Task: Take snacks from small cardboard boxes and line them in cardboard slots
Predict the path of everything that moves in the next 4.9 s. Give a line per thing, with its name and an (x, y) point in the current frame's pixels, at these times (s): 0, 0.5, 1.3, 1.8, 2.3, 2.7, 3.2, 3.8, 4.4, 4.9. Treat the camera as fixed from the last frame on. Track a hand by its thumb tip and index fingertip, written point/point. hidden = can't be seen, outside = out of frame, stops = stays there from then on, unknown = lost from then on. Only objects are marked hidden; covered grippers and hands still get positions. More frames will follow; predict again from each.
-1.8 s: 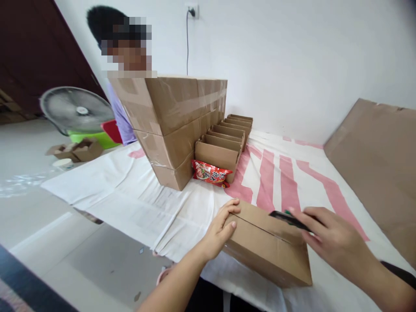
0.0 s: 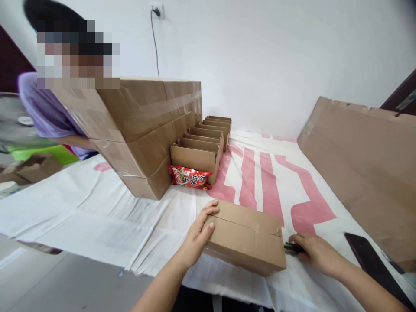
small brown cardboard box: (244, 237) (242, 238) (244, 237) (243, 236) (243, 237) (246, 242) (249, 244) (253, 242) (257, 255) (254, 250)
green utility knife: (294, 248) (315, 260) stops
purple tissue pack: hidden hidden hidden hidden hidden (252, 243) (252, 243) (252, 243) (250, 257) (251, 257)
left hand: (214, 221)/(219, 212) (215, 221)/(219, 212) (215, 221)/(218, 212) (214, 222)/(218, 212) (213, 227)/(211, 208) (211, 249)/(213, 249) (211, 278)/(227, 258) (203, 266)/(210, 257) (213, 274)/(216, 268) (214, 273)/(213, 270)
right hand: (303, 246)/(291, 241) (259, 231)/(257, 233) unknown

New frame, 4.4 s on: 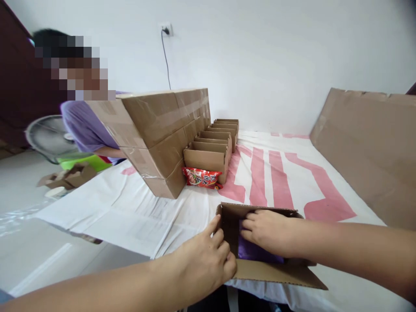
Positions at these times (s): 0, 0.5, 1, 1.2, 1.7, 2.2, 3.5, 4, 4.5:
small brown cardboard box: (266, 248) (264, 244) (263, 244) (259, 239) (239, 224) (234, 222) (234, 222) (234, 222) (221, 212)
purple tissue pack: (259, 247) (260, 248) (261, 249) (254, 244) (266, 210) (279, 174) (238, 144) (244, 183) (254, 243)
left hand: (225, 263)/(228, 257) (226, 262)/(225, 259) (224, 264)/(222, 260) (218, 260)/(217, 258) (200, 239)/(199, 241) (228, 209)/(226, 191) (232, 144)/(224, 132) (177, 220)/(188, 188) (205, 233)/(204, 212)

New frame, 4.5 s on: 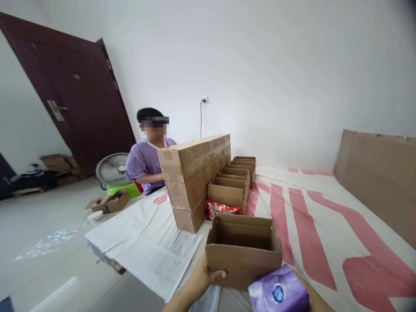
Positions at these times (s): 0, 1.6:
small brown cardboard box: (243, 251) (218, 233)
purple tissue pack: (280, 292) (215, 268)
left hand: (226, 275)/(224, 251) (207, 282)/(206, 253)
right hand: outside/(273, 273) (249, 275)/(247, 261)

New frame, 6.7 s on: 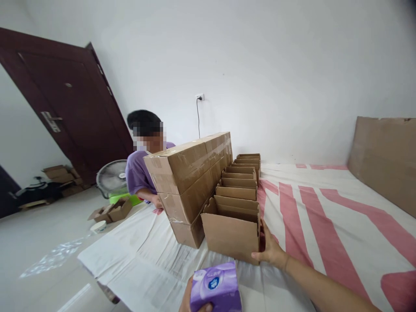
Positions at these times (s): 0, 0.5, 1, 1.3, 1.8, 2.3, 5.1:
small brown cardboard box: hidden (230, 227) (228, 229) (228, 229) (228, 229) (228, 229) (230, 218)

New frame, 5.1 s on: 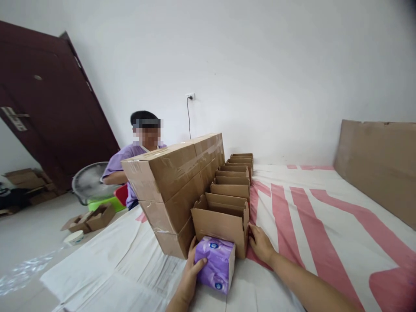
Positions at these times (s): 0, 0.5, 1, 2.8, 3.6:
purple tissue pack: hidden (212, 263) (213, 258) (215, 257) (216, 254)
right hand: (252, 238)/(245, 223) (251, 230)/(250, 217) (247, 213)/(245, 206) (242, 205)/(247, 186) (244, 206)/(246, 192)

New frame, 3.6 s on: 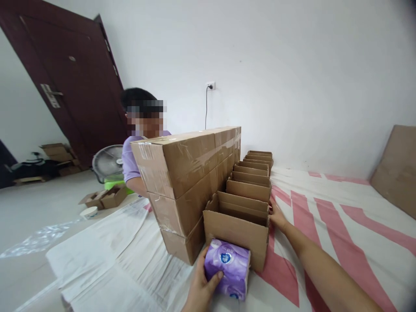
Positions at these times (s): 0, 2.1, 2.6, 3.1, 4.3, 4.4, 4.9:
small brown cardboard box: (237, 230) (240, 222) (240, 219) (240, 217) (240, 210) stops
purple tissue pack: (228, 269) (227, 254) (227, 249) (228, 246) (229, 239) stops
left hand: (220, 269)/(211, 247) (226, 275)/(222, 252) (227, 287)/(228, 250) (229, 291)/(229, 249) (238, 287)/(237, 256) (237, 286)/(236, 258) (169, 296)/(179, 286)
right hand: (261, 213)/(263, 197) (256, 241)/(266, 209) unknown

